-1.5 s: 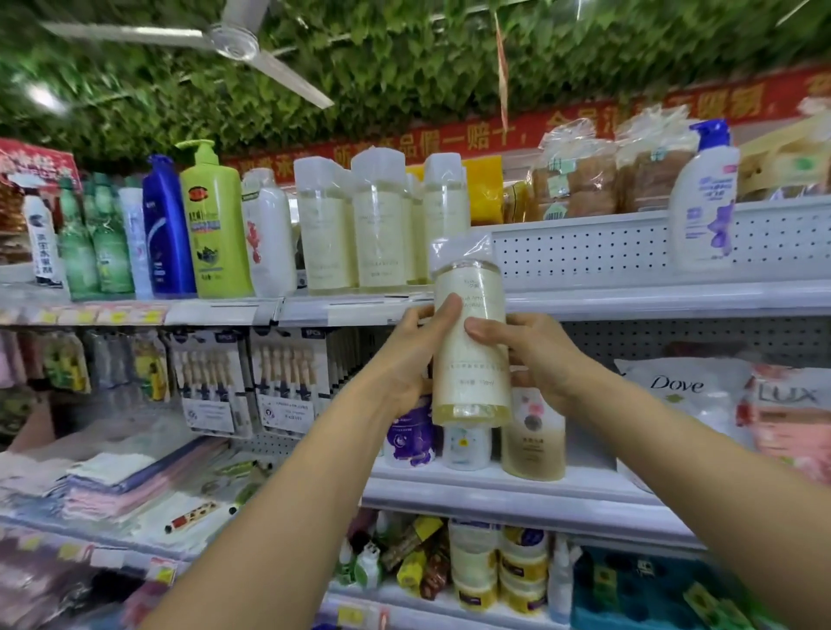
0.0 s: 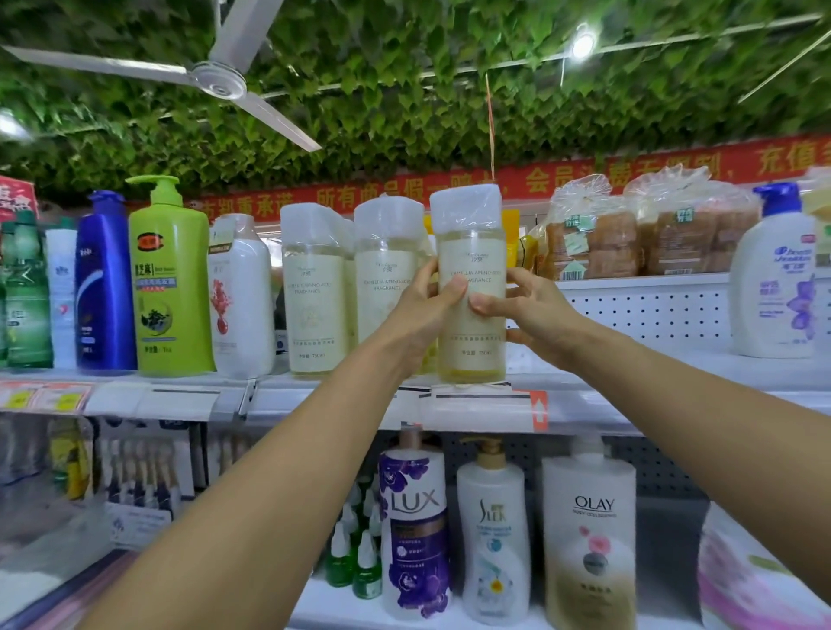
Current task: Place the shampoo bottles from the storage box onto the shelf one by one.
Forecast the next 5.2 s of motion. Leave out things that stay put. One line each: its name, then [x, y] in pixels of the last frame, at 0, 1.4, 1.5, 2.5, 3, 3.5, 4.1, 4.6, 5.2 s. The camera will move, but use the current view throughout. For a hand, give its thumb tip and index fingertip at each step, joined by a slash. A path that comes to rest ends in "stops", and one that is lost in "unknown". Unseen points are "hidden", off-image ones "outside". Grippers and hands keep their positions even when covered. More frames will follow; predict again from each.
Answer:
left hand: [465, 279]/[460, 263] [480, 311]/[463, 296] [475, 311]/[463, 296] outside outside outside outside outside outside
right hand: [468, 299]/[475, 273] [467, 323]/[461, 310] [477, 332]/[476, 316] outside outside outside outside outside outside

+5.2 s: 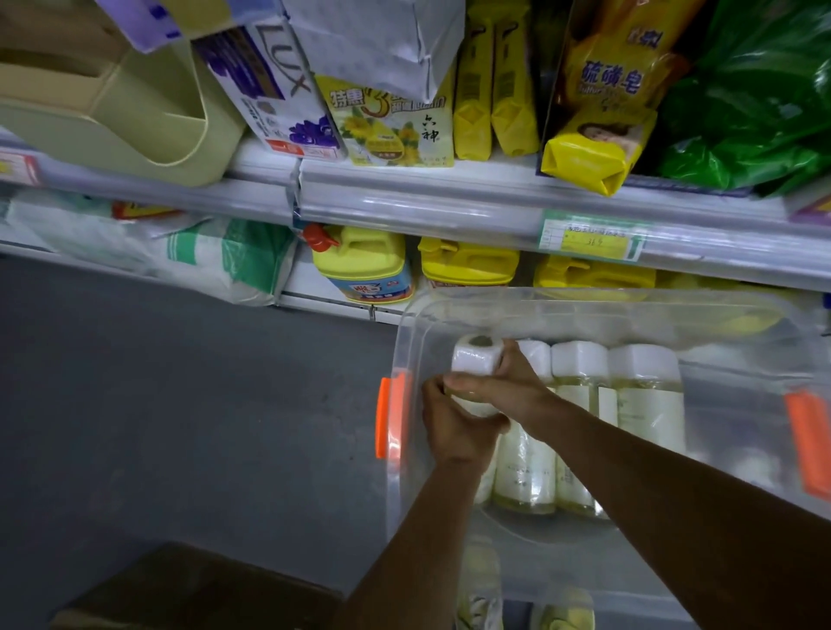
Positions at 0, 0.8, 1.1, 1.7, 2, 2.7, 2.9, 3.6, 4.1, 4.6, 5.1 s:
pale yellow shampoo bottle with white cap: [476, 409] [535, 419] [790, 600] hidden hidden hidden hidden hidden hidden hidden hidden
left hand: [507, 423]/[464, 385] [587, 418]/[527, 372] outside/[705, 422] unknown
right hand: [444, 382]/[479, 348] [491, 281]/[529, 272] unknown

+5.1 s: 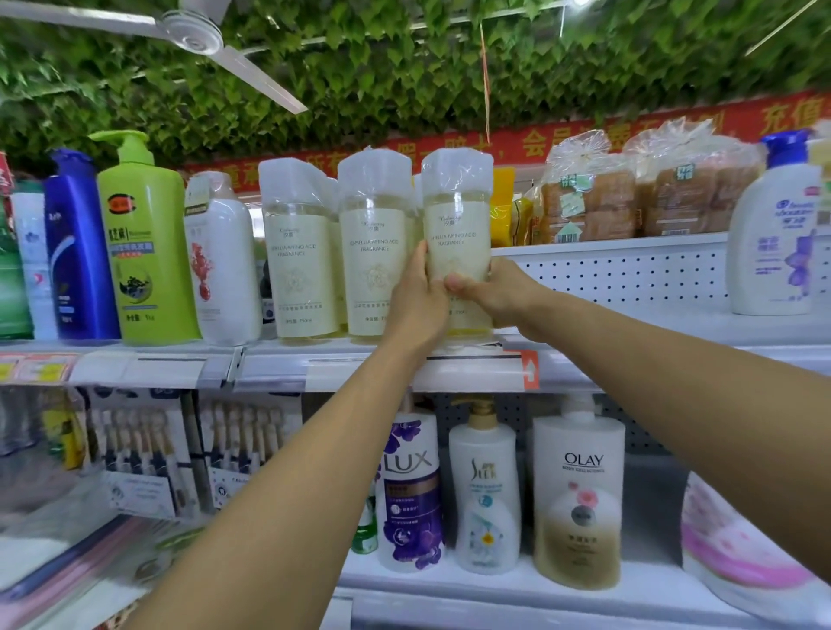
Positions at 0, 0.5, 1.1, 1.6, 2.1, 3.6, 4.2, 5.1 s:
left hand: [439, 274]/[433, 239] [415, 324]/[410, 304] [501, 599]/[506, 587] outside outside outside outside outside
right hand: [445, 276]/[447, 269] [506, 289]/[507, 270] [581, 595]/[556, 584] outside outside outside outside outside

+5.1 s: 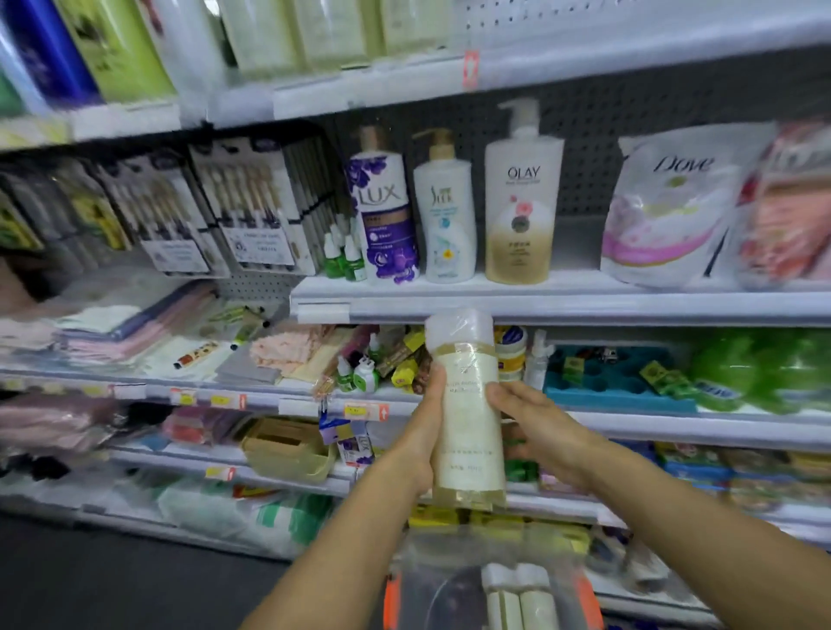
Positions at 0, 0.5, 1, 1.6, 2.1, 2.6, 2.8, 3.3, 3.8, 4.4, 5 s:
pale yellow shampoo bottle with white cap: [466, 409] [515, 293] [552, 109] outside outside outside outside outside outside outside outside
left hand: [442, 365]/[483, 396] [472, 241]/[519, 284] [560, 67]/[526, 137] outside outside outside outside outside [502, 21]/outside outside [479, 131]/[467, 111]
right hand: [484, 385]/[478, 389] [509, 285]/[512, 269] [545, 109]/[542, 120] outside outside outside outside outside outside outside [558, 117]/[533, 110]

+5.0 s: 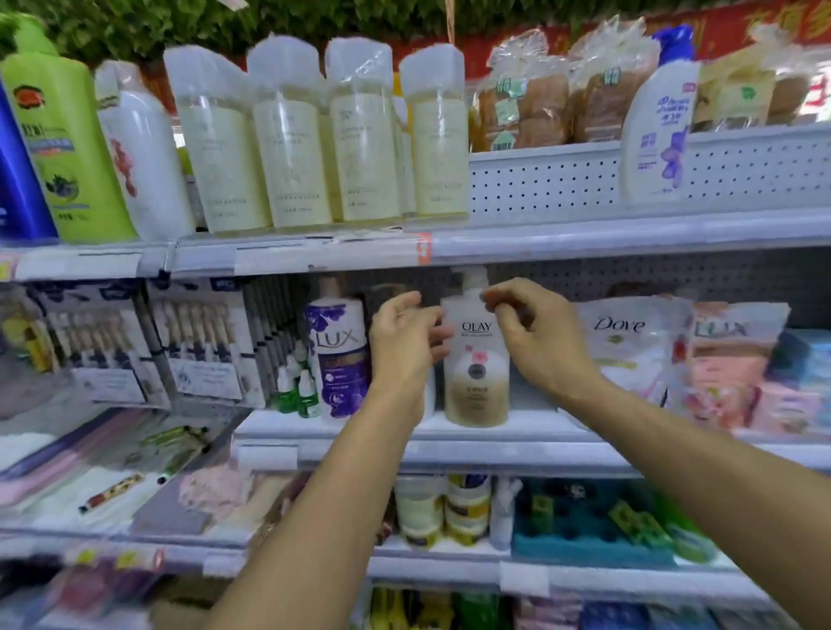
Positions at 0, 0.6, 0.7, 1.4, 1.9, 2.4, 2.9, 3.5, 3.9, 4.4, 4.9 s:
pale yellow shampoo bottle with white cap: hidden outside outside outside outside outside outside outside outside [418, 569] [457, 475]
left hand: [431, 314]/[420, 293] [458, 552]/[463, 550] [464, 593]/[472, 590] outside outside outside outside [407, 615]/outside [371, 568]/[407, 595] [373, 449]/[415, 481] [414, 409]/[451, 419]
right hand: [502, 306]/[479, 300] [520, 554]/[501, 555] [527, 597]/[509, 596] outside outside outside outside outside outside outside/[415, 579] [463, 563]/[455, 479]

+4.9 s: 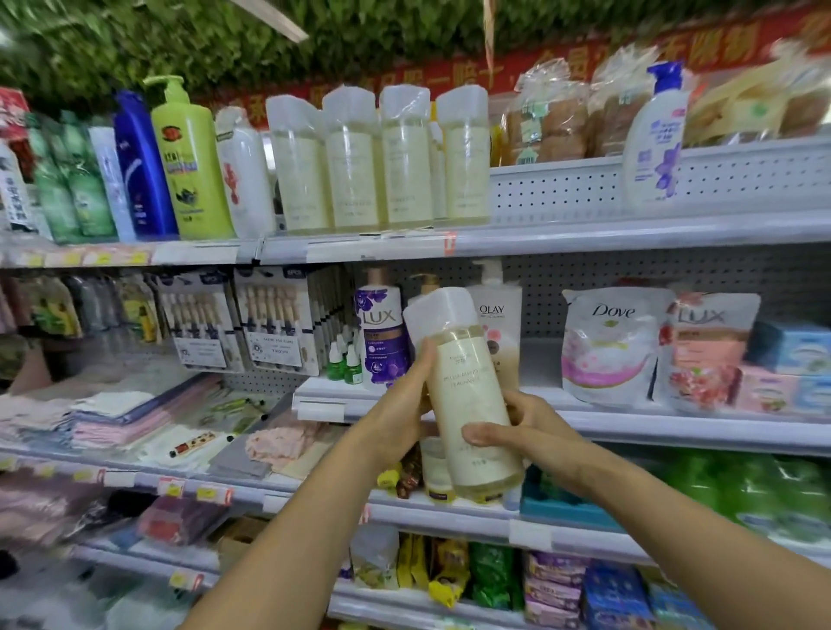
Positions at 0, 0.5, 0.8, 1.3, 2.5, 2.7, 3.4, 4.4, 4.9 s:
pale yellow shampoo bottle with white cap: [465, 392] [469, 299] [476, 232] [475, 118] [466, 150] [464, 151] [463, 155] [466, 153] hidden
left hand: [435, 343]/[464, 361] [463, 310]/[452, 298] [469, 240]/[462, 234] [471, 135]/[460, 119] [464, 187]/[447, 141] [467, 198]/[450, 153] [475, 211]/[459, 177] [473, 295]/[479, 285] [507, 489]/[513, 488]
right hand: [463, 436]/[464, 399] [467, 323]/[474, 309] [472, 251]/[477, 247] [472, 148]/[478, 133] [456, 189]/[463, 175] [456, 189]/[456, 174] [456, 190]/[458, 183] [538, 284]/[519, 280] [553, 486]/[538, 483]

